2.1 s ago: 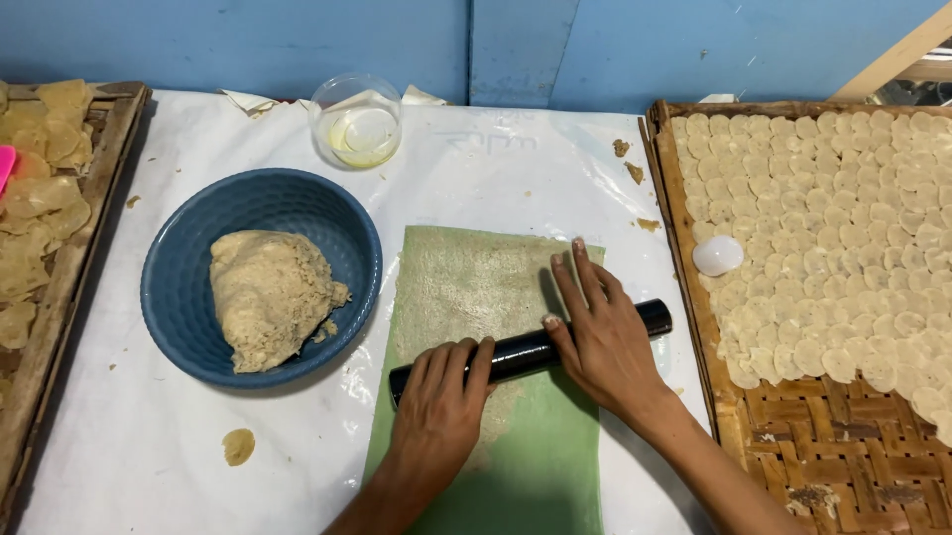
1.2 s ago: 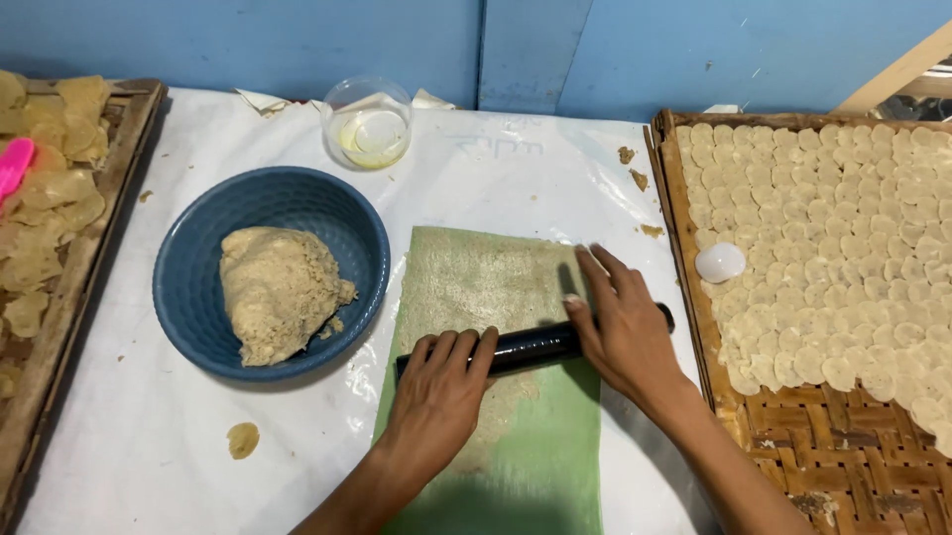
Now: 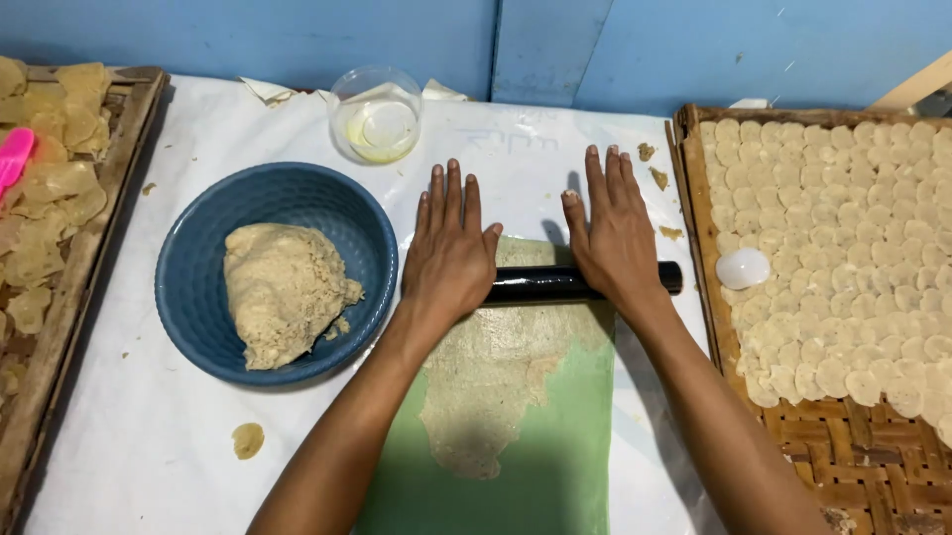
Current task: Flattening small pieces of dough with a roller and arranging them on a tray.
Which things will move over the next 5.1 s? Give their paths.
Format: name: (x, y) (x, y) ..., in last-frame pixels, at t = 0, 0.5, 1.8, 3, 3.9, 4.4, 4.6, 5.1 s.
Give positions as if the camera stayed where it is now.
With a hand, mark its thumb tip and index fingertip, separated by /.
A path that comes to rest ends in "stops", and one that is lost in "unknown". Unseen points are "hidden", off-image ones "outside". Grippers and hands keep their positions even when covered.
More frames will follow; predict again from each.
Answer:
black rolling pin: (543, 284) (547, 346) (574, 470) (559, 402) (509, 291) (503, 273) (510, 270) (515, 268)
left hand: (499, 224)/(471, 183) (513, 355)/(483, 298) (532, 501)/(526, 449) (549, 477)/(525, 407) (467, 317)/(467, 283) (444, 294)/(432, 287) (427, 289)/(416, 281) (428, 306)/(421, 297)
right hand: (568, 197)/(593, 152) (572, 332)/(601, 266) (633, 508)/(638, 430) (578, 437)/(594, 366) (603, 453)/(594, 415) (340, 284)/(318, 240) (357, 279)/(351, 280) (334, 277)/(347, 266)

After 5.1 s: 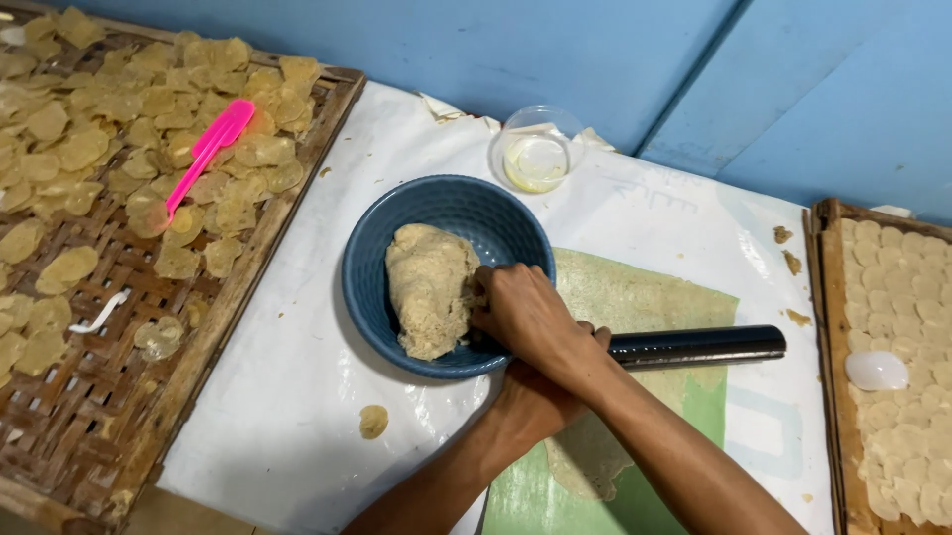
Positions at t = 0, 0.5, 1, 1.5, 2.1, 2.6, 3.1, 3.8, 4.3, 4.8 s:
black rolling pin: (654, 349) (665, 363) (647, 327) (645, 336) (640, 336) (683, 391) (656, 396) (660, 365) (659, 385) (663, 399)
small pinch of dough: hidden (594, 304) (738, 415) (714, 407) (716, 411) (721, 428) stops
left hand: (555, 364)/(548, 353) (598, 392)/(597, 342) (599, 373)/(583, 330) (598, 374)/(582, 330) (597, 374)/(580, 333) (620, 410)/(623, 364) (618, 411)/(630, 363) (655, 360)/(628, 302) (647, 390)/(624, 329) (668, 336)/(632, 278)
right hand: (473, 315)/(484, 306) (577, 326)/(581, 295) (739, 429)/(723, 401) (708, 422)/(701, 393) (707, 412)/(704, 403) (741, 435)/(729, 414) (718, 364)/(728, 322) (736, 328)/(747, 299) (733, 355)/(751, 318) (729, 341)/(764, 305)

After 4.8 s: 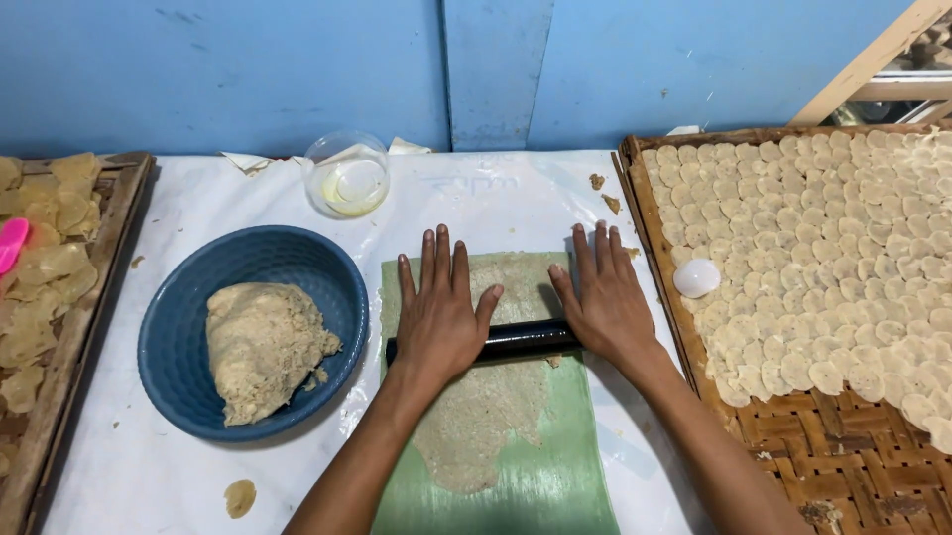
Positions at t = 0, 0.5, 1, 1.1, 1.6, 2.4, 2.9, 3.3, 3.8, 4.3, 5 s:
black rolling pin: (518, 340) (525, 388) (535, 456) (540, 455) (512, 370) (535, 455) (520, 376) (510, 308) (527, 357) (544, 420) (531, 402)
left hand: (496, 283)/(458, 242) (523, 411)/(485, 347) (528, 484)/(518, 444) (530, 479)/(526, 433) (515, 356)/(479, 314) (523, 482)/(517, 422) (516, 383)/(498, 327) (490, 249)/(457, 219) (535, 377)/(491, 325) (522, 454)/(512, 400) (492, 391)/(463, 344)
right hand: (554, 269)/(582, 228) (583, 380)/(595, 322) (611, 465)/(625, 397) (612, 437)/(620, 376) (526, 308)/(539, 260) (597, 460)/(610, 393) (555, 356)/(557, 302) (541, 220)/(552, 193) (574, 333)/(578, 282) (617, 409)/(641, 344) (550, 378)/(566, 318)

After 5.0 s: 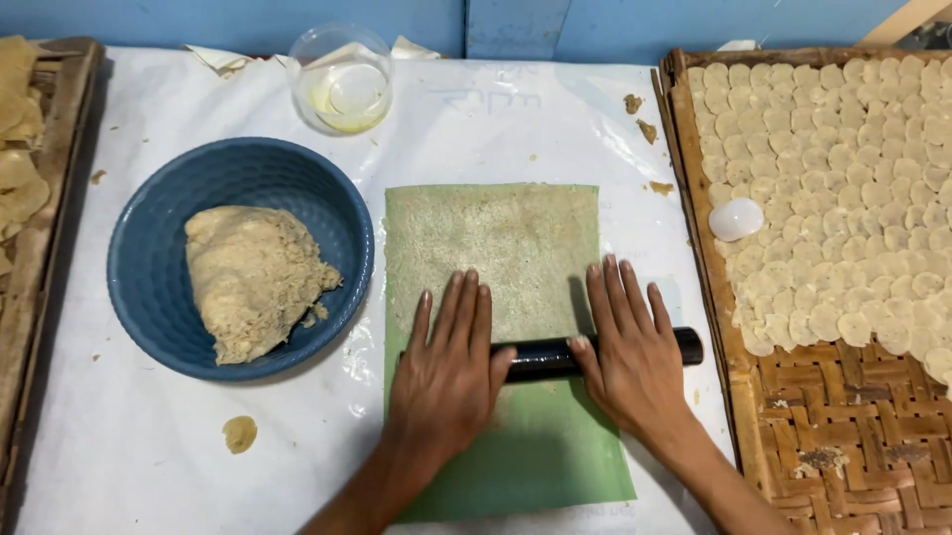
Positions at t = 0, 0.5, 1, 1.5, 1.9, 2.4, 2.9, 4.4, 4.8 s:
black rolling pin: (550, 358) (560, 416) (515, 284) (531, 266) (517, 276) (527, 281) (520, 247) (528, 291) (539, 289)
small pinch of dough: hidden hidden hidden hidden hidden (304, 234) (620, 259) (609, 313) (608, 304)
left hand: (510, 346)/(480, 293) (515, 436)/(516, 391) (477, 303)/(465, 282) (464, 304)/(458, 290) (458, 294)/(462, 284) (477, 300)/(473, 271) (475, 298)/(455, 260) (490, 323)/(496, 277) (498, 320)/(501, 275)
right hand: (572, 334)/(594, 270) (568, 512)/(586, 418) (395, 373)/(385, 313) (343, 245)/(350, 246) (330, 270)/(338, 260) (327, 255)/(325, 237) (629, 271)/(620, 256) (625, 342)/(612, 313) (660, 292)/(664, 269)

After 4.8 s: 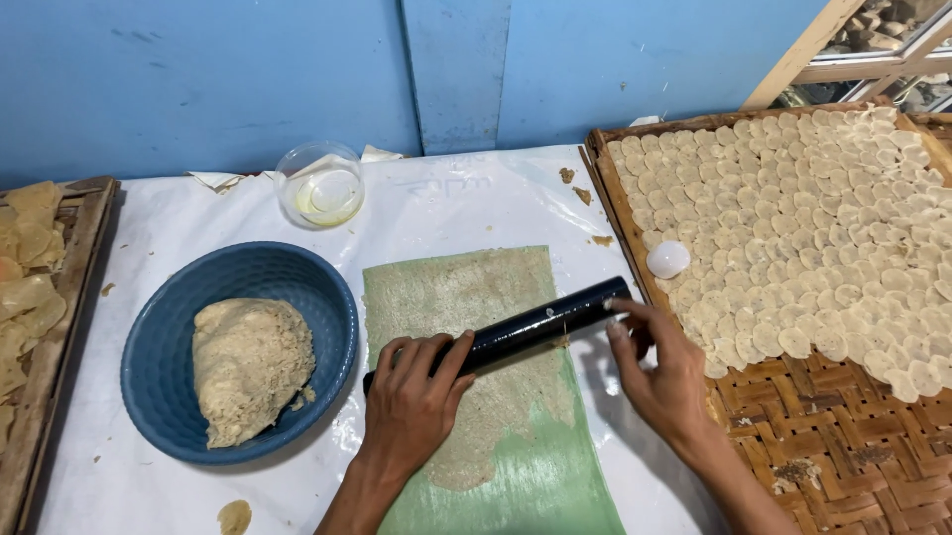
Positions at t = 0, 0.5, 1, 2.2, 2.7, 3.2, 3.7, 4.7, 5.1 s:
black rolling pin: (501, 340) (484, 344) (482, 306) (506, 364) (490, 329) (507, 360) (528, 409) (435, 429) (450, 424)
small pinch of dough: (564, 343) (564, 343) (564, 343) (564, 343) (564, 343) hidden hidden (583, 379) (585, 389)
left hand: (469, 375)/(465, 333) (463, 370)/(459, 324) (481, 324)/(470, 284) (500, 386)/(484, 340) (500, 351)/(477, 306) (519, 382)/(485, 325) (540, 485)/(537, 421) (408, 503)/(390, 459) (430, 487)/(407, 441)
right hand: (609, 328)/(609, 306) (544, 291)/(540, 249) (537, 217)/(546, 191) (562, 341)/(549, 280) (535, 262)/(540, 228) (569, 331)/(563, 284) (617, 426)/(617, 368) (600, 394)/(599, 373) (596, 401)/(589, 384)

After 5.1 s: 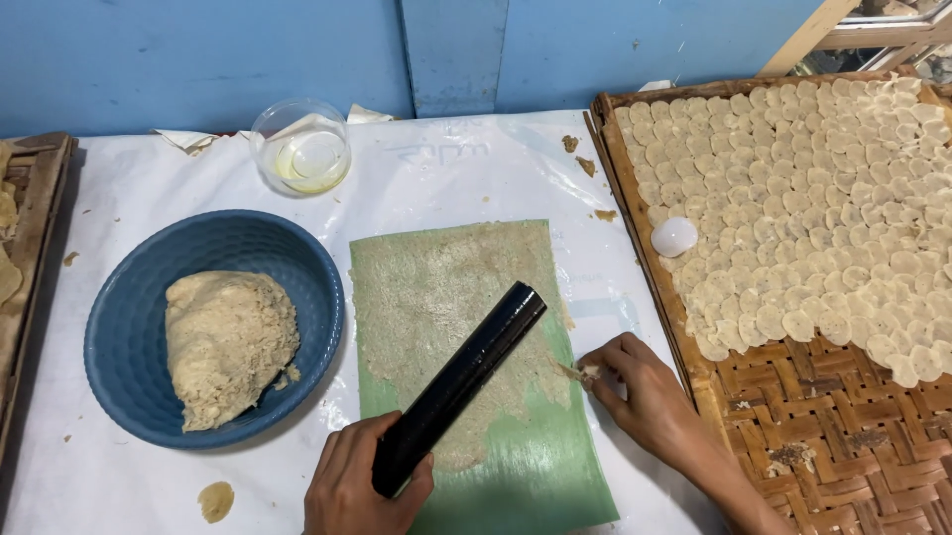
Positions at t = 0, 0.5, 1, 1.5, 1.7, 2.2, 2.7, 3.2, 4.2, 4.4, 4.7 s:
black rolling pin: (442, 404) (432, 403) (479, 365) (485, 343) (481, 317) (482, 313) (485, 339) (491, 346) (533, 441) (507, 402) (493, 388)
small pinch of dough: (583, 373) (557, 340) (554, 355) (554, 355) (554, 355) (554, 355) (554, 355) (554, 355) hidden hidden hidden
left hand: (419, 468)/(397, 422) (409, 467)/(384, 421) (460, 396)/(455, 353) (483, 360)/(470, 306) (489, 300)/(457, 256) (484, 285)/(453, 243) (495, 358)/(458, 301) (487, 324)/(448, 282) (528, 473)/(522, 422) (511, 436)/(493, 389) (498, 426)/(475, 381)
right hand: (593, 384)/(587, 366) (559, 338)/(543, 313) (630, 317)/(634, 292) (567, 304)/(569, 253) (556, 261)/(556, 224) (548, 258)/(552, 218) (571, 299)/(582, 241) (518, 264)/(533, 213) (626, 411)/(620, 340) (561, 363)/(561, 290) (455, 327)/(460, 262)

